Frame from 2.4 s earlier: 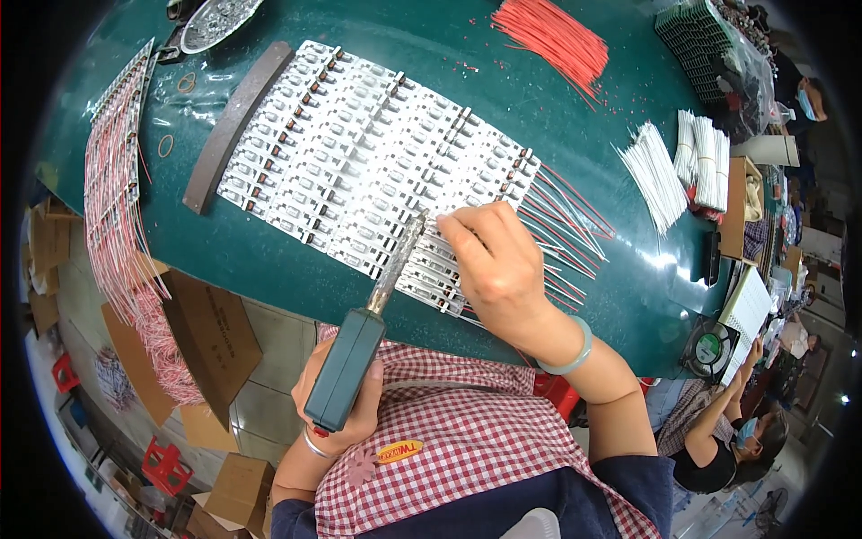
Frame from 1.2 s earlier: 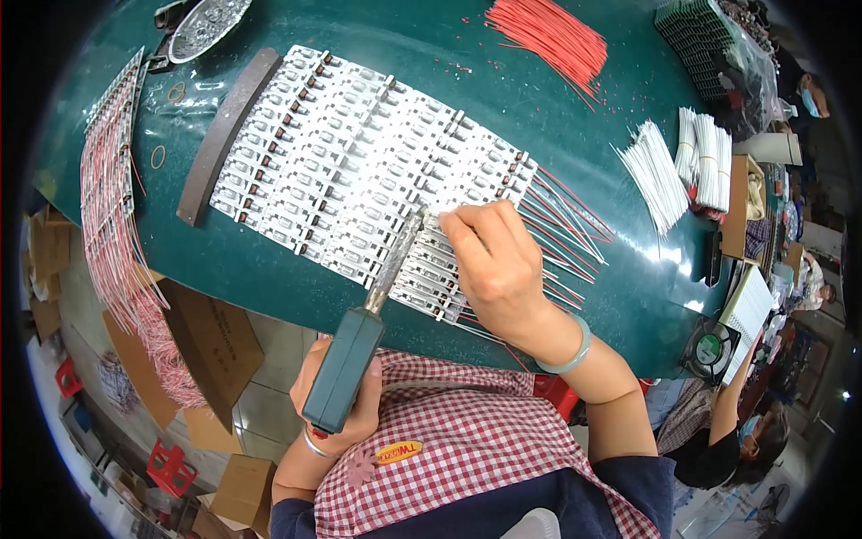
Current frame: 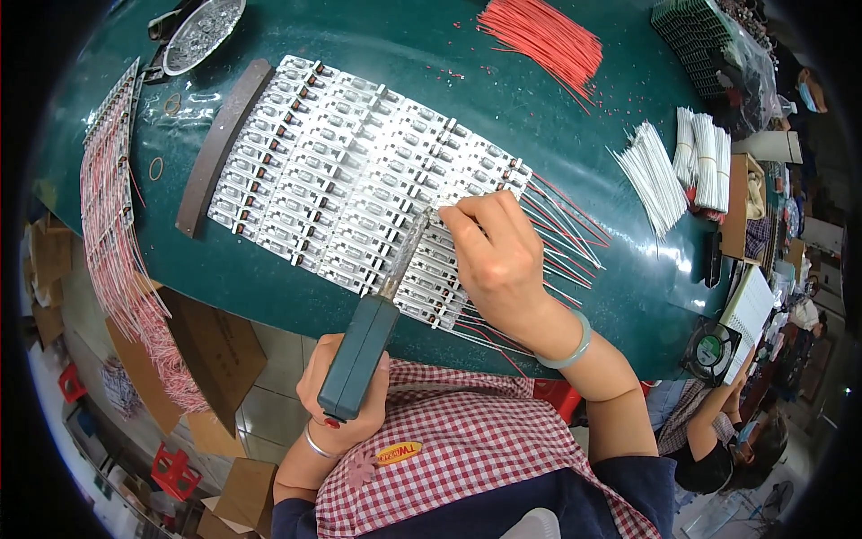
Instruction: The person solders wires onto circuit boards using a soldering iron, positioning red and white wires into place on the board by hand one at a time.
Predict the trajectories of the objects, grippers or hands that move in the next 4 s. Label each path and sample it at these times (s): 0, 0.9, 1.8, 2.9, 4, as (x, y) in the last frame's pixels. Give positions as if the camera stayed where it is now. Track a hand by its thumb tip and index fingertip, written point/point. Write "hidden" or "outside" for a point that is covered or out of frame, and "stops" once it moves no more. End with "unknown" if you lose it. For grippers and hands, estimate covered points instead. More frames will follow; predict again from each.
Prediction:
green soldering gun: (370, 325) (354, 328) (165, 250) (277, 287) (371, 306)
small bunch of white wires: (523, 225) (524, 224) (636, 172) (586, 182) (528, 222)
left hand: (379, 357)/(371, 346) (371, 358)/(359, 342) (212, 277)/(202, 254) (324, 336)/(307, 289) (383, 342)/(373, 326)
right hand: (463, 227)/(447, 209) (462, 226)/(448, 209) (620, 170)/(628, 162) (540, 190)/(527, 169) (479, 237)/(460, 202)

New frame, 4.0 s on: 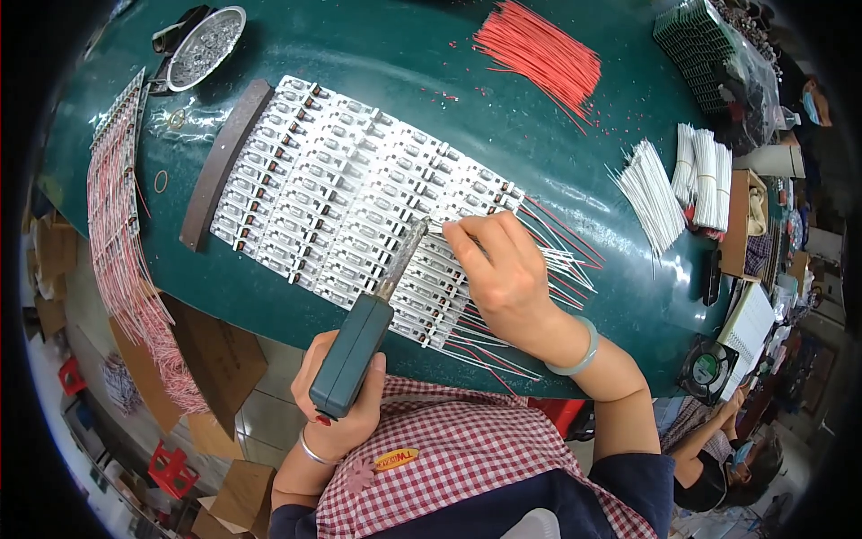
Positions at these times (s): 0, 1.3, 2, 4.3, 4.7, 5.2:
green soldering gun: (365, 323) (366, 309) (352, 315) (370, 285) (352, 288) (371, 270)
small bunch of white wires: (519, 245) (523, 229) (524, 227) (529, 214) (531, 210) (533, 202)
left hand: (375, 358)/(365, 343) (377, 348)/(365, 328) (370, 353)/(357, 332) (377, 334)/(367, 316) (375, 334)/(359, 308) (381, 317)/(370, 299)
right hand: (471, 260)/(451, 225) (468, 246)/(454, 209) (469, 247)/(453, 210) (473, 228)/(466, 191) (477, 227)/(470, 188) (480, 216)/(473, 178)

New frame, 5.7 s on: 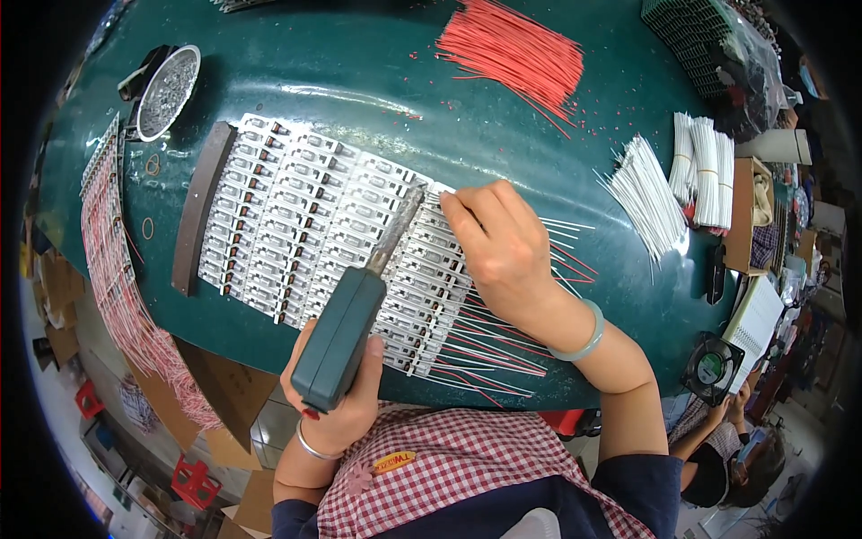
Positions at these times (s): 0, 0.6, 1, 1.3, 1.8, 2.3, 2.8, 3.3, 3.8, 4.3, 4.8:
green soldering gun: (354, 298) (325, 299) (311, 299) (310, 295) (316, 299) (328, 292) (366, 276) (376, 272) (349, 291) (360, 293) (366, 290)
small bunch of white wires: (519, 213) (641, 204) hidden hidden hidden hidden hidden hidden hidden hidden hidden
small bunch of red wires: hidden hidden (522, 54) (520, 54) (578, 76) (527, 179) (513, 205) (513, 204) (515, 205) (501, 210) (503, 211)
left hand: (370, 345)/(358, 329) (359, 349)/(329, 312) (343, 338)/(315, 306) (345, 338)/(310, 302) (351, 348)/(318, 309) (358, 349)/(329, 307) (380, 327)/(364, 311) (383, 324)/(371, 311) (373, 340)/(352, 318) (375, 342)/(359, 324) (374, 337)/(362, 325)
right hand: (461, 233)/(450, 195) (604, 197)/(605, 179) (496, 68)/(493, 45) (495, 54)/(487, 43) (508, 104)/(506, 99) (492, 194)/(476, 167) (484, 221)/(465, 185) (477, 223)/(465, 185) (480, 225)/(467, 188) (465, 233)/(450, 196) (463, 230)/(448, 196)

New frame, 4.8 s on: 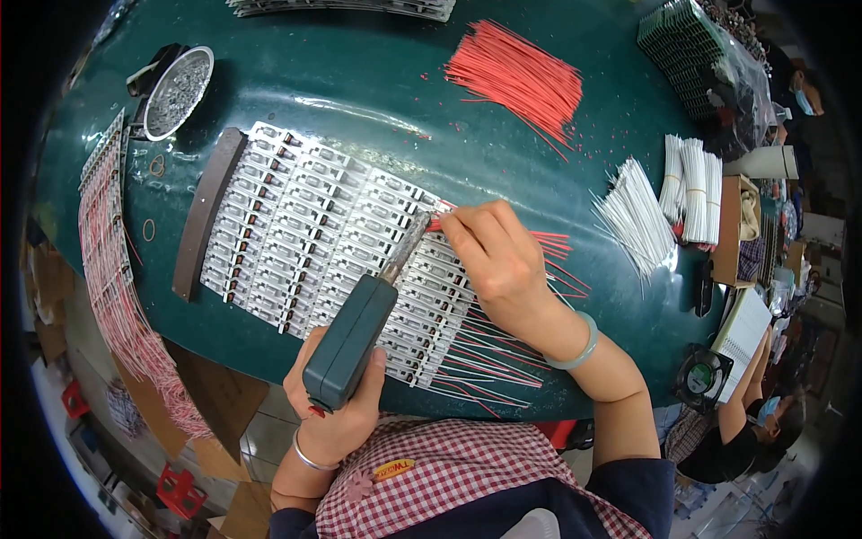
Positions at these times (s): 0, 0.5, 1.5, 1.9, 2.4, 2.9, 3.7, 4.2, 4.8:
green soldering gun: (368, 305) (350, 316) (345, 318) (350, 323) (364, 320) (350, 327) (341, 329) (368, 315) (153, 311)
left hand: (376, 351)/(364, 338) (369, 362)/(352, 342) (367, 363)/(347, 342) (366, 366)/(353, 348) (371, 362)/(359, 353) (367, 367)/(353, 351) (363, 370)/(345, 351) (374, 358)/(362, 343) (217, 342)/(165, 310)
right hand: (462, 249)/(449, 216) (461, 249)/(450, 216) (461, 250)/(451, 215) (461, 266)/(451, 229) (459, 266)/(449, 229) (458, 265)/(450, 228) (459, 260)/(450, 228) stops

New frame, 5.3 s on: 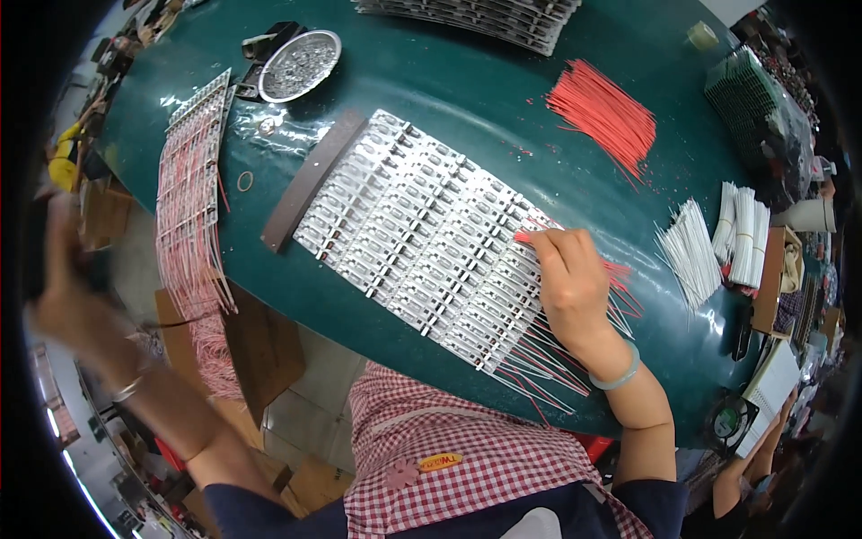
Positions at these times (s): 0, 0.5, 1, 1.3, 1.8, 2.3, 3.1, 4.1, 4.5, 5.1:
green soldering gun: (49, 249) (211, 288) (405, 311) (427, 305) (431, 308) (427, 312) (381, 297) (374, 290) (397, 306) (403, 312)
small bunch of red wires: (572, 253) (573, 256) (569, 266) (569, 267) (569, 267) (569, 267) (569, 266) (570, 267) (571, 270) (663, 209)
right hand: (542, 267)/(538, 234) (544, 265)/(541, 238) (537, 279)/(533, 250) (533, 280)/(532, 249) (530, 280)/(531, 248) (531, 279)/(531, 248) (531, 278)/(533, 248) (532, 277)/(532, 249) (532, 283)/(533, 252) (616, 218)/(612, 210)

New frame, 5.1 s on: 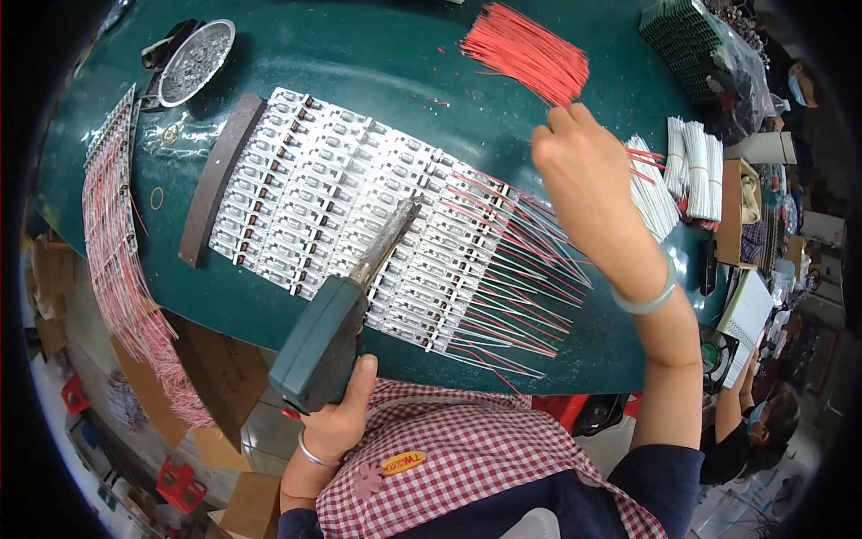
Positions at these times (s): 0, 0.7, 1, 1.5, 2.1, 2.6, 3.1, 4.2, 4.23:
green soldering gun: (334, 307) (363, 302) (373, 299) (354, 310) (364, 316) (375, 317) (358, 324) (361, 337) (359, 339)
small bunch of red wires: (606, 146) (513, 212) (512, 212) (512, 214) (503, 225) (504, 226) (503, 226) (496, 238) (497, 239)
left hand: (361, 361)/(341, 324) (379, 355)/(361, 321) (388, 343)/(373, 325) (379, 360)/(363, 331) (381, 358)/(366, 339) (382, 362)/(370, 346) (380, 368)/(364, 346) (379, 377)/(369, 361) (378, 377)/(367, 362)
right hand: (554, 161)/(548, 154) (473, 234)/(457, 205) (465, 237)/(453, 204) (462, 237)/(452, 206) (460, 250)/(452, 217) (458, 248)/(449, 216) (457, 247)/(450, 218) (454, 261)/(440, 227) (454, 261)/(440, 227)

